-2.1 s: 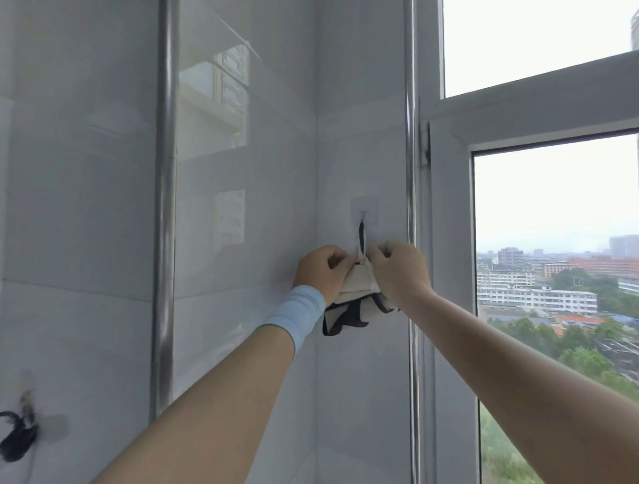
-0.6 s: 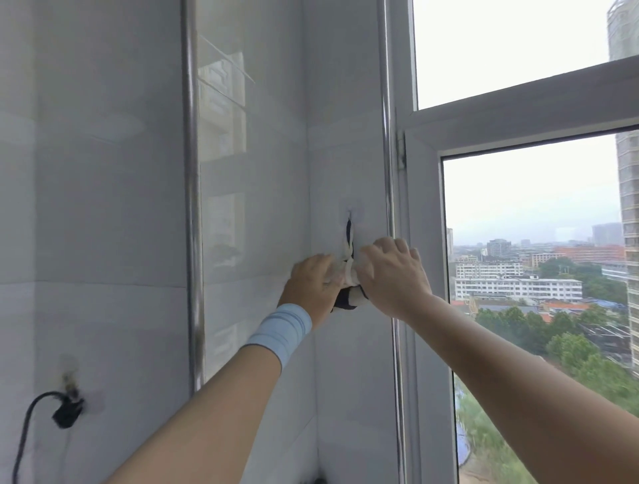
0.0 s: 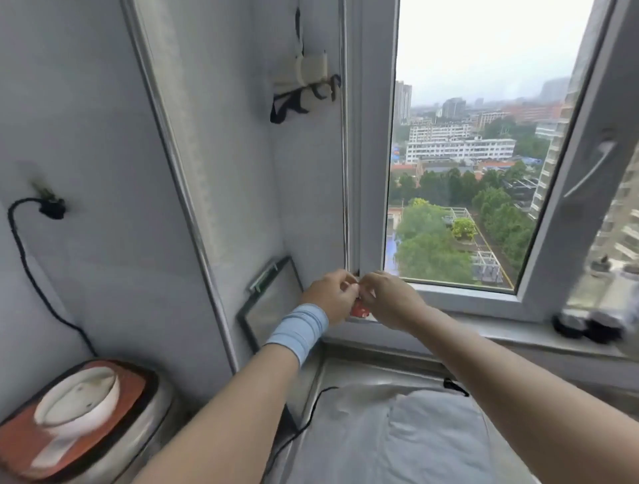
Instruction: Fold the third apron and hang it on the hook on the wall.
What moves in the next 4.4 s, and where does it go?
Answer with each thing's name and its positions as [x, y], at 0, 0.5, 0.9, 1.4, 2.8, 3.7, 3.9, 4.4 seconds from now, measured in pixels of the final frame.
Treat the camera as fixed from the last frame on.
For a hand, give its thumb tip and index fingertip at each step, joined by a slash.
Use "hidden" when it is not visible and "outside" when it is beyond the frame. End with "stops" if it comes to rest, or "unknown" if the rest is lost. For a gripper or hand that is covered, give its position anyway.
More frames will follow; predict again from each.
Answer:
beige printed apron with dark pocket and black straps: [394, 444] [394, 444] outside [489, 464] [489, 440] [462, 468] [451, 472] [470, 456]
left hand: [357, 288]/[358, 288] [398, 465]/[391, 446] [426, 459]/[424, 432] [437, 410]/[444, 389] [367, 327]/[376, 321] [391, 442]/[390, 427] [387, 477]/[381, 456] [410, 465]/[391, 425]
right hand: [360, 289]/[359, 293] [417, 481]/[412, 455] outside [500, 432]/[493, 426] [477, 355]/[469, 347] [435, 445]/[421, 432] [425, 481]/[414, 448] [419, 481]/[410, 453]

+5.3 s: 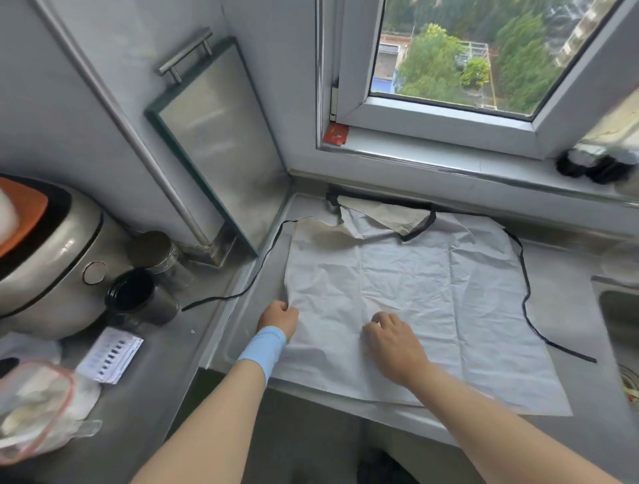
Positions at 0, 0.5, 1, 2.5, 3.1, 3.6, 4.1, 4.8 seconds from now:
beige printed apron with dark pocket and black straps: [399, 304] [415, 322] [463, 332] [436, 296] [440, 258] [434, 269] [437, 286] [457, 298]
left hand: [290, 312]/[290, 316] [325, 336]/[317, 309] [464, 372]/[454, 351] [347, 223]/[349, 219] [358, 190]/[357, 200] [367, 204]/[365, 199] [371, 267]/[374, 262] [452, 281]/[457, 280]
right hand: [374, 346]/[374, 338] [367, 362]/[355, 351] [469, 341]/[466, 350] [386, 228]/[381, 203] [420, 159]/[415, 135] [404, 212]/[401, 209] [415, 263]/[409, 263] [479, 268]/[474, 279]

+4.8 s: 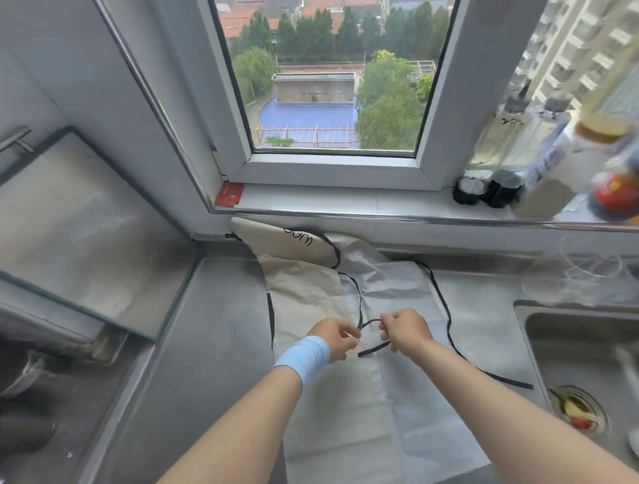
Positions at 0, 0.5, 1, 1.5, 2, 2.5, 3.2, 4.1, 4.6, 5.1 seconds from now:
beige printed apron with dark pocket and black straps: [364, 359] [367, 373] [353, 370] [358, 373] [368, 377] [372, 378] [366, 376] [314, 394] [302, 391] [303, 357]
left hand: [355, 342]/[363, 339] [351, 359]/[356, 358] [338, 361]/[341, 359] [360, 421]/[358, 379] [382, 440]/[381, 389] [425, 391]/[436, 358] [395, 420]/[395, 385] [285, 399]/[284, 400] [269, 332]/[269, 324] [325, 279]/[322, 264]
right hand: [386, 320]/[381, 333] [397, 367]/[390, 364] [351, 399]/[350, 409] [440, 405]/[443, 379] [469, 411]/[491, 379] [463, 371]/[465, 373] [450, 428]/[477, 398] [316, 398]/[306, 396] [332, 349]/[324, 342] [344, 282]/[321, 262]

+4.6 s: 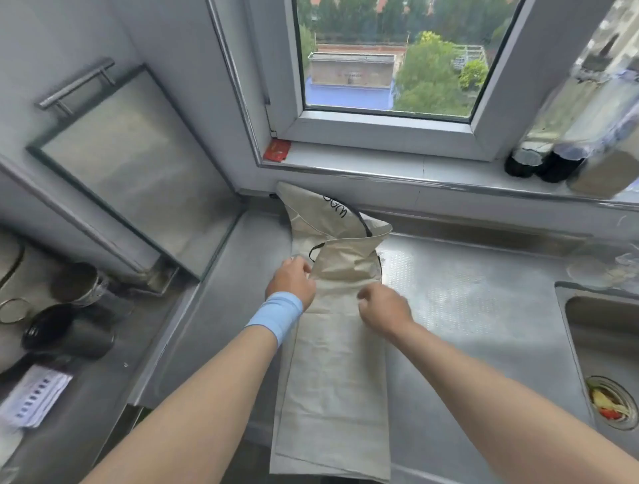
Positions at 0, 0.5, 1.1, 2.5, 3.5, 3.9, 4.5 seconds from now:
beige printed apron with dark pocket and black straps: [334, 334] [337, 306] [332, 293] [358, 321] [363, 355] [348, 315] [355, 326]
left hand: [308, 277]/[309, 271] [364, 236]/[361, 223] [362, 202]/[358, 213] [375, 438]/[365, 395] [330, 394]/[330, 387] [309, 303]/[307, 287] [335, 329]/[339, 301]
right hand: [366, 300]/[358, 294] [382, 240]/[361, 220] [357, 249]/[353, 253] [383, 444]/[371, 380] [413, 397]/[408, 394] [377, 289]/[372, 290] [362, 299]/[358, 295]

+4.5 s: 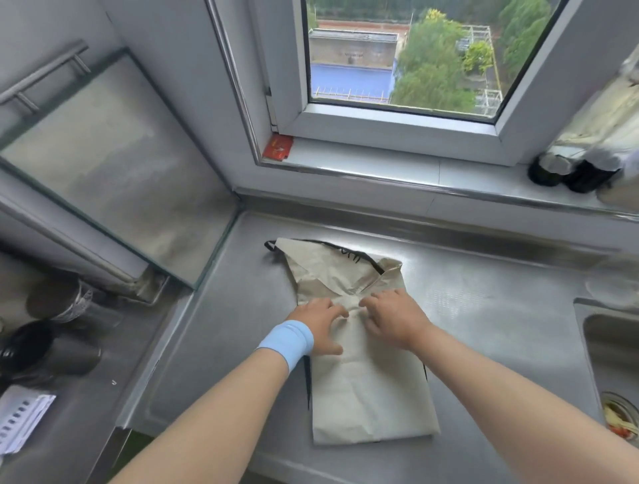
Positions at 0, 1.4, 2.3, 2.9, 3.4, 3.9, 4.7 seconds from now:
beige printed apron with dark pocket and black straps: [361, 344] [351, 306] [343, 308] [337, 304] [339, 313] [337, 310] [339, 322]
left hand: [340, 347]/[344, 316] [317, 206]/[312, 217] [268, 249]/[258, 261] [276, 240]/[275, 242] [316, 271]/[313, 245] [362, 237]/[360, 244] [341, 375]/[344, 355]
right hand: [370, 315]/[365, 309] [357, 236]/[368, 228] [318, 251]/[305, 247] [297, 311]/[290, 302] [371, 262]/[374, 260] [368, 269]/[365, 262] [380, 358]/[368, 341]

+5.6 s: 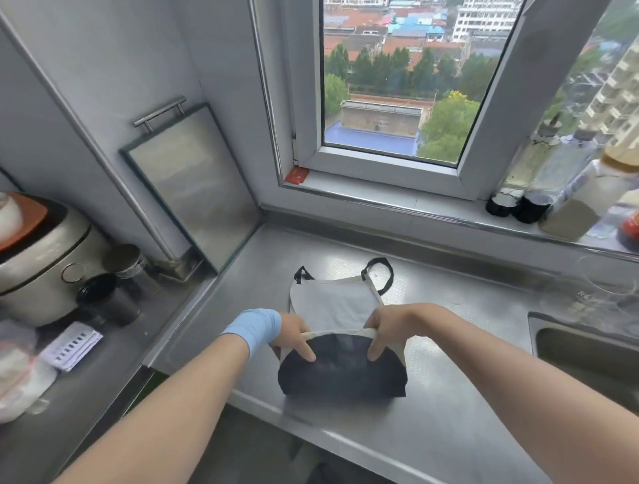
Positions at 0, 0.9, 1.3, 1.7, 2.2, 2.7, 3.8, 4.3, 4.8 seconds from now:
beige printed apron with dark pocket and black straps: [341, 344] [343, 326] [339, 325] [335, 322] [335, 317] [340, 315] [337, 315] [340, 308] [338, 308]
left hand: [315, 356]/[304, 349] [317, 291]/[320, 274] [330, 311]/[325, 293] [310, 330]/[323, 326] [311, 356]/[312, 340] [310, 304]/[302, 305] [314, 316]/[317, 296] [322, 331]/[315, 319] [315, 304]/[320, 295]
right hand: [371, 359]/[371, 351] [357, 287]/[364, 280] [349, 317]/[352, 295] [344, 337]/[347, 324] [362, 334]/[371, 338] [362, 297]/[370, 301] [357, 312]/[349, 293] [355, 321]/[365, 327] [370, 315]/[362, 304]

